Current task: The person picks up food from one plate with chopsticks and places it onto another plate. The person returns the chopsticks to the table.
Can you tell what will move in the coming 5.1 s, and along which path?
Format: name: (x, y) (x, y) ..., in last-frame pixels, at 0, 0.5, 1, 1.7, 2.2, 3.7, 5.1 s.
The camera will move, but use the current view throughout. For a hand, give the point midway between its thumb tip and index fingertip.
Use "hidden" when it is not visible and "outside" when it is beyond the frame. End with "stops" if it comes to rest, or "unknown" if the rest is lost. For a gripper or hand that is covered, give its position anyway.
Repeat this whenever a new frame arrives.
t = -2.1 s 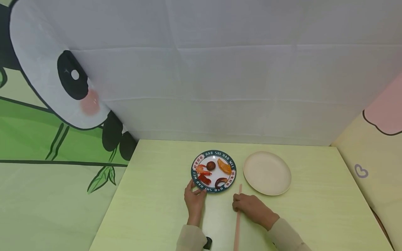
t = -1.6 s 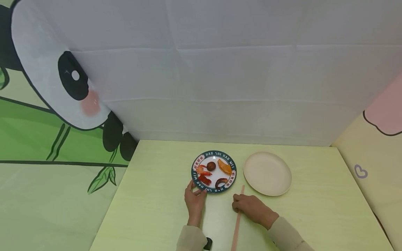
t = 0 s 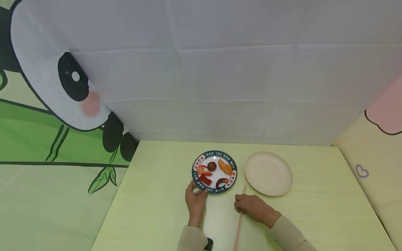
pair of light wooden chopsticks: (240, 218) (240, 219) (238, 220) (236, 220) (237, 216) (243, 196) (255, 189)
right hand: (235, 211) (234, 214) (233, 215) (234, 213) (236, 209) (237, 198) (240, 195)

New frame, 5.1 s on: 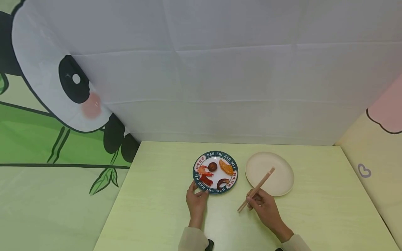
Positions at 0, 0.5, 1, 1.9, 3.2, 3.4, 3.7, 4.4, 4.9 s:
pair of light wooden chopsticks: (256, 190) (258, 193) (261, 199) (260, 204) (258, 211) (259, 208) (260, 209) (258, 212) (263, 207)
right hand: (241, 196) (241, 198) (240, 199) (238, 203) (235, 203) (237, 201) (238, 199) (238, 204) (240, 198)

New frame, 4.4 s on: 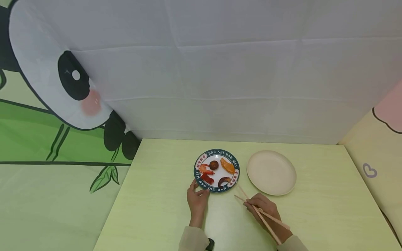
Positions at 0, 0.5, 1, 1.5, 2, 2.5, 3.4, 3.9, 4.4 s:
pair of light wooden chopsticks: (260, 212) (265, 207) (266, 201) (259, 194) (256, 192) (253, 188) (248, 184) stops
right hand: (240, 203) (241, 197) (240, 191) (236, 184) (233, 182) (231, 179) (227, 178) stops

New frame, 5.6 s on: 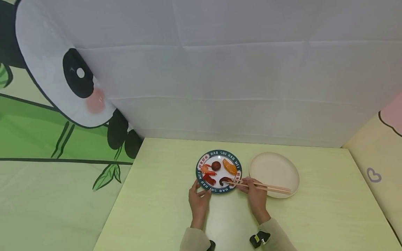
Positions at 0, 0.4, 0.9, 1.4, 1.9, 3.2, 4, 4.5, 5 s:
pair of light wooden chopsticks: (259, 186) (261, 186) (264, 186) (267, 187) (273, 188) (287, 190) (295, 191) (299, 191) (303, 190)
dark curved octopus tentacle piece: (225, 179) (226, 178) (228, 177) (231, 176) (236, 175) (249, 173) (257, 172) (262, 171) (265, 170)
right hand: (239, 177) (242, 177) (245, 176) (247, 176) (253, 175) (266, 177) (275, 177) (279, 176) (282, 175)

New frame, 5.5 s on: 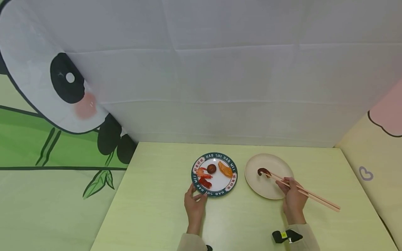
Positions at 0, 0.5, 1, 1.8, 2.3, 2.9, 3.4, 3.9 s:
pair of light wooden chopsticks: (301, 190) (303, 189) (305, 189) (307, 186) (308, 183) stops
dark curved octopus tentacle piece: (263, 170) (265, 169) (267, 169) (270, 167) stops
right hand: (281, 175) (282, 174) (284, 173) (287, 171) stops

